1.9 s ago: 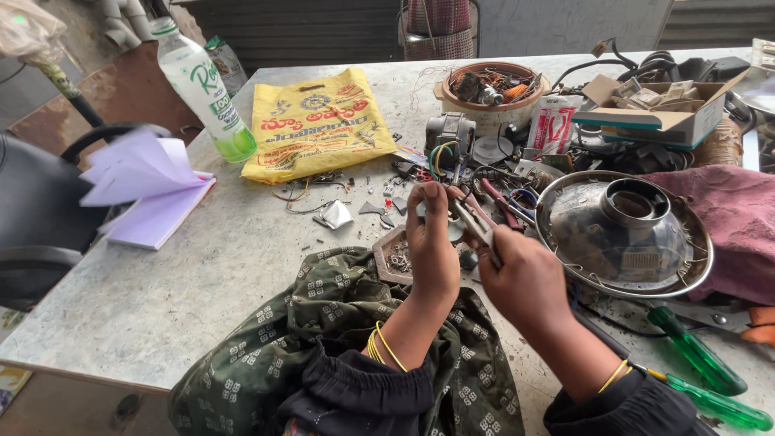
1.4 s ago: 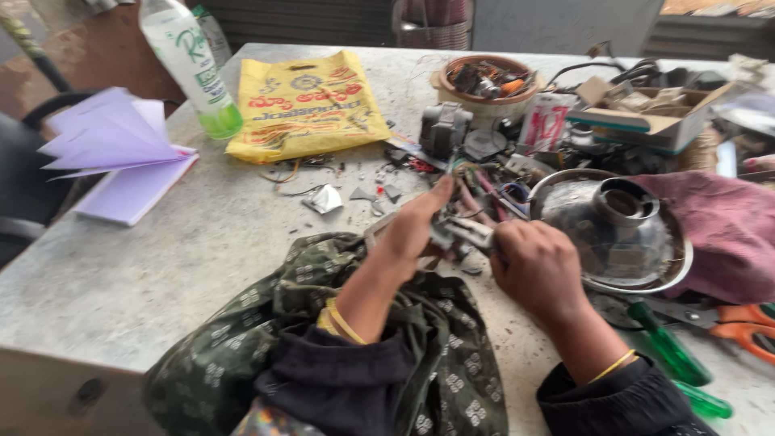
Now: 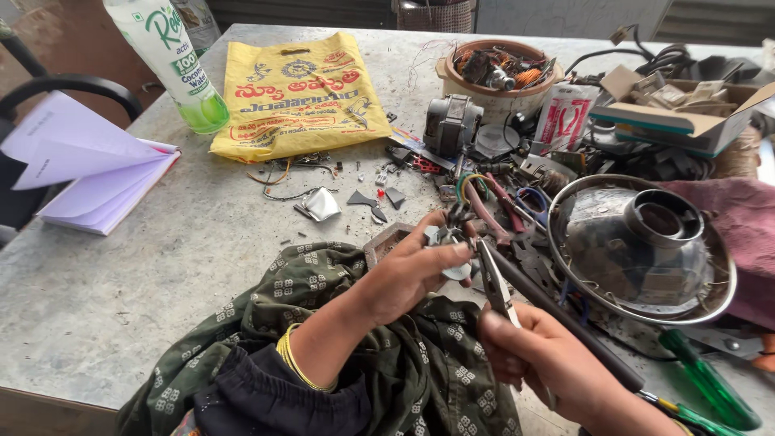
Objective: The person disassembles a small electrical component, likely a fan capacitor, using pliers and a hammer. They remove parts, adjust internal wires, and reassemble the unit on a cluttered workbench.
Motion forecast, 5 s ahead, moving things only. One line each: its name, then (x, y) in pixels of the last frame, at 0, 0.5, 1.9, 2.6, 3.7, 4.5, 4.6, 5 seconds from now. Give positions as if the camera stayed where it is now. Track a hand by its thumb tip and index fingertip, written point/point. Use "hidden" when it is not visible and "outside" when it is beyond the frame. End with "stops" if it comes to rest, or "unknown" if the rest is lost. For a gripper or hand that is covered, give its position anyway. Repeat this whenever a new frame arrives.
grey plastic rotary switch with green, yellow and black wires: (449, 248) (413, 233) (441, 272) (404, 227) (433, 243) (426, 253) (428, 260) (434, 271)
metal long-nose pliers: (494, 285) (479, 317) (480, 311) (475, 321) (473, 326) (491, 310) stops
left hand: (458, 247)/(466, 227) (400, 204)/(438, 220) (432, 236)/(474, 250) (439, 235)/(436, 188) (442, 253)/(443, 225) (406, 213)/(454, 246) (410, 218)/(454, 255) (423, 229)/(460, 262)
right hand: (493, 311)/(503, 341) (482, 351)/(476, 309) (489, 336)/(488, 297) (472, 345)/(487, 319) (479, 352)/(487, 319) (509, 330)/(499, 299) (508, 325)/(497, 295) (509, 323)/(496, 292)

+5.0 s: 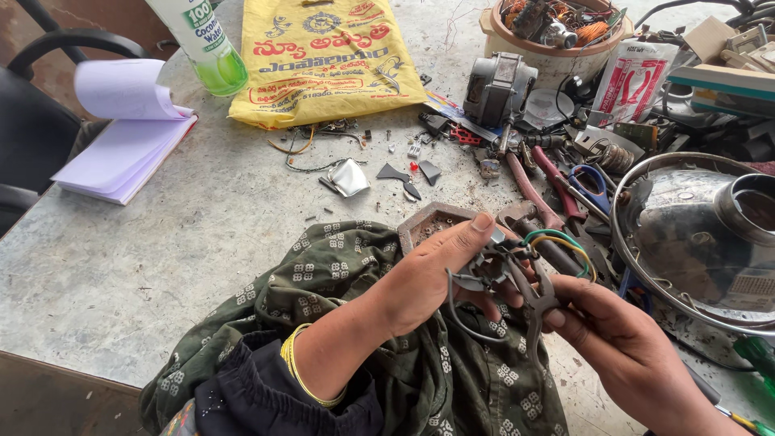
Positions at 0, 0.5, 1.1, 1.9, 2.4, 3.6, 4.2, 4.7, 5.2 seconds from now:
grey plastic rotary switch with green, yellow and black wires: (487, 265) (495, 272) (537, 285) hidden hidden (546, 320) (534, 338) (537, 334) (541, 302)
metal long-nose pliers: (538, 302) (537, 300) (581, 298) (534, 288) (546, 306) hidden hidden hidden hidden
left hand: (477, 216)/(518, 255) (487, 226)/(526, 243) (516, 281)/(559, 258) (482, 233)/(511, 263) (492, 233)/(528, 253) (555, 387)/(595, 318) (560, 366)/(588, 285) (557, 369)/(582, 279) (558, 362)/(555, 236)
right hand: (563, 321)/(547, 285) (530, 348)/(556, 295) (583, 320)/(602, 284) (547, 321)/(555, 284) (533, 332)/(549, 290) (567, 340)/(566, 301) (558, 358)/(552, 304) (557, 363)/(547, 309) (558, 349)/(549, 300)

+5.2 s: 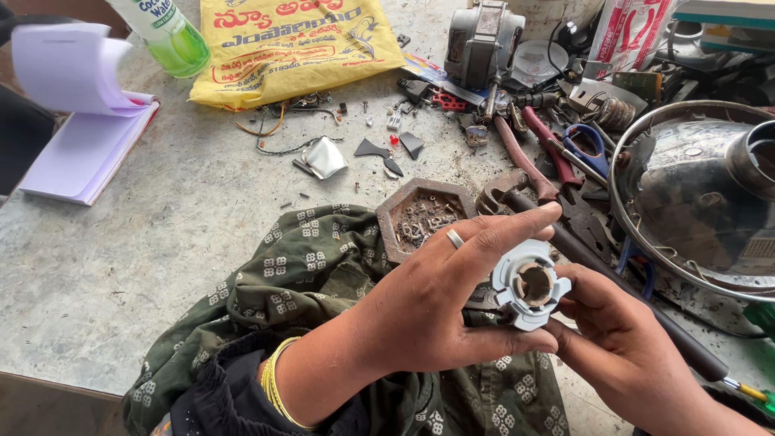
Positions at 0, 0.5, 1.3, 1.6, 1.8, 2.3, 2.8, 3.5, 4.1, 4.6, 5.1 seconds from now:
grey plastic rotary switch with green, yellow and black wires: (530, 285) (532, 284) (517, 261) (517, 263) (524, 270) (547, 276) (542, 295) (452, 234) (435, 230) (470, 266) (479, 265)
metal long-nose pliers: hidden hidden hidden hidden hidden (570, 326) (570, 326) (499, 305) (515, 272) (514, 289) (529, 275)
left hand: (545, 358)/(537, 216) (543, 346)/(542, 233) (487, 240)/(528, 240) (483, 239)/(529, 226) (498, 247)/(540, 239) (532, 301)/(555, 254) (514, 284)/(564, 261) (428, 183)/(477, 199) (411, 181)/(440, 207) (454, 204)/(487, 237) (441, 208)/(497, 229)
right hand: (553, 329)/(543, 277) (552, 331)/(550, 271) (548, 319)/(553, 269) (546, 321)/(559, 263) (543, 326)/(565, 258) (618, 274)/(594, 262) (625, 312)/(611, 289) (553, 322)/(525, 290) (538, 311)/(550, 281) (520, 334)/(536, 280) (527, 319)/(542, 279)

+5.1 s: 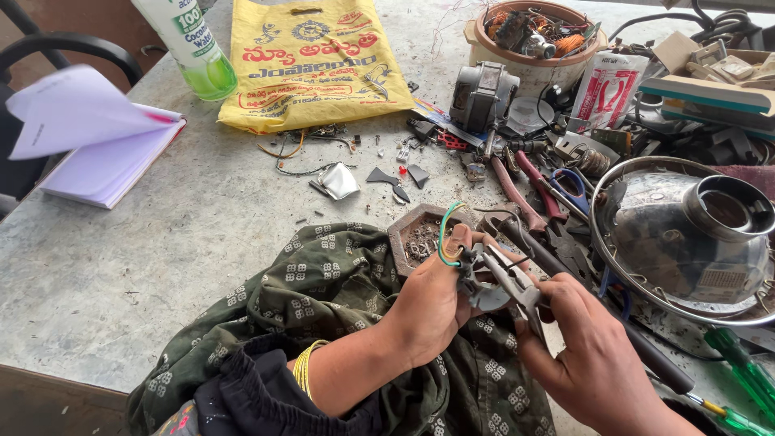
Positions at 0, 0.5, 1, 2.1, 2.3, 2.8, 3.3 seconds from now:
grey plastic rotary switch with green, yellow and black wires: (483, 277) (491, 272) (489, 270) (464, 269) (473, 276) (487, 289) (491, 288)
metal long-nose pliers: (523, 292) (531, 271) (532, 284) (512, 315) (511, 317) (523, 327) (528, 300)
left hand: (452, 226)/(498, 247) (512, 279)/(518, 231) (503, 258)/(517, 221) (453, 215)/(497, 222) (483, 248)/(512, 237) (508, 282)/(528, 248) (526, 288)/(524, 255)
right hand: (521, 330)/(534, 295) (533, 305)/(547, 272) (537, 320)/(518, 316) (509, 360)/(513, 314) (513, 357)/(509, 308) (496, 358)/(518, 288) (524, 317)/(529, 269)

